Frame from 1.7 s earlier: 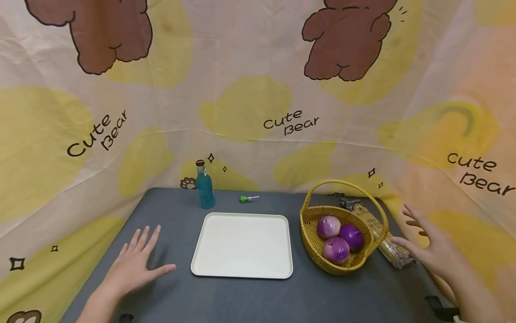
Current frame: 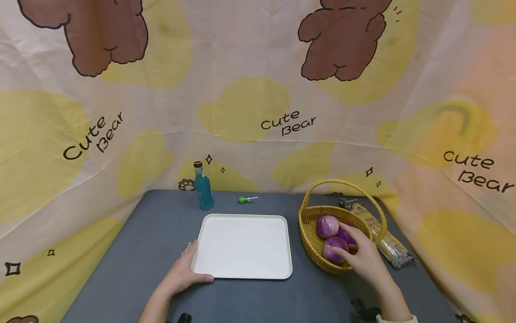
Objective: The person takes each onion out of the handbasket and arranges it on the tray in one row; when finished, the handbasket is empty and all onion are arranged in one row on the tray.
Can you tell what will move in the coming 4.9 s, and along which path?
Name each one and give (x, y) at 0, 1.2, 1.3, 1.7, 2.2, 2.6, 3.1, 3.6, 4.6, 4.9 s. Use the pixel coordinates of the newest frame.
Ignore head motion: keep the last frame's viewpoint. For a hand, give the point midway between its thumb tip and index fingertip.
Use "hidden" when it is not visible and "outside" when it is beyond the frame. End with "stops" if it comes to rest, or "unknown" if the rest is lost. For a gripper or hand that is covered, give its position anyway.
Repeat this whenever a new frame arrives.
purple and white onion: (335, 249) (332, 249) (332, 247) (331, 241) (325, 232) (313, 229) (303, 226) (294, 226) (273, 230) (267, 231)
right hand: (333, 237) (328, 248) (328, 246) (328, 240) (319, 232) (310, 229) (300, 227) (290, 228) (269, 232) (262, 233)

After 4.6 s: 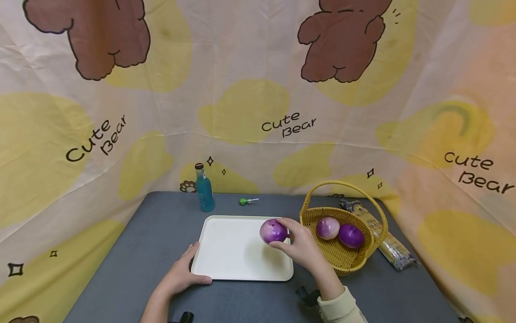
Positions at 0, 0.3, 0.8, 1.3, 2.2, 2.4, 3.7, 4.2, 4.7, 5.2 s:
purple and white onion: (273, 231) (268, 233) (261, 232) (250, 232) (234, 233) (231, 233) (217, 238) stops
right hand: (269, 233) (263, 234) (255, 232) (245, 232) (229, 233) (225, 233) (212, 234) (213, 233) (217, 230) (225, 227)

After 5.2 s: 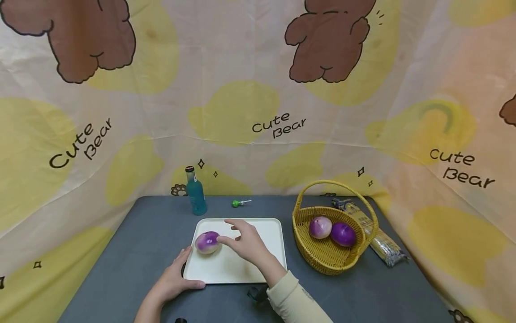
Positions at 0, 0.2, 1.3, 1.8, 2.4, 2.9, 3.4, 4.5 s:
right hand: (216, 230) (221, 229) (249, 221) (264, 219) (283, 217) (297, 217) (310, 217) (314, 226)

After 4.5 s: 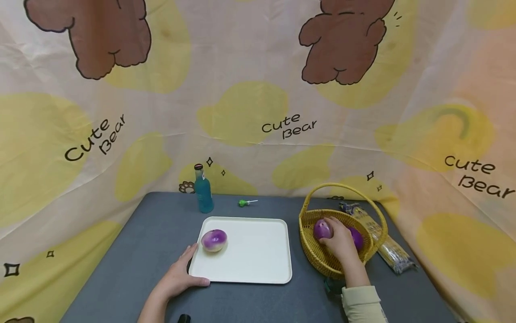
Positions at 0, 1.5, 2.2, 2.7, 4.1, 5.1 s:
purple and white onion: (324, 230) (307, 224) (291, 225) (278, 227) (249, 237) (245, 240)
right hand: (320, 229) (303, 223) (288, 225) (274, 227) (245, 235) (241, 237)

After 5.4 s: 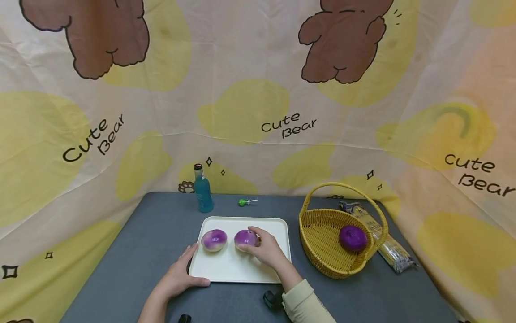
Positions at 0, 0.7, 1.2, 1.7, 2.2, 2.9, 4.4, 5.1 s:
right hand: (241, 237) (240, 237) (239, 237) (238, 239) (245, 237) (261, 227) (313, 222) (327, 222)

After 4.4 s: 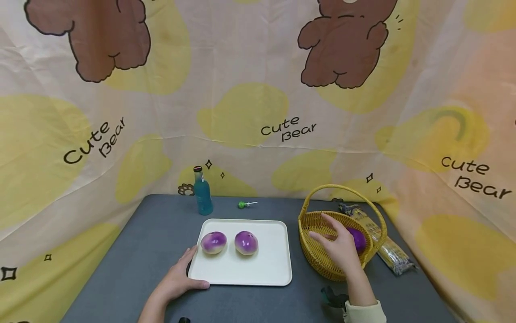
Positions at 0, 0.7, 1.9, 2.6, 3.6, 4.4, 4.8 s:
dark purple onion: (356, 240) (356, 240) (340, 233) (335, 230) (317, 224) (290, 226) (280, 230)
right hand: (313, 224) (326, 224) (336, 233) (331, 228) (312, 223) (285, 226) (275, 231)

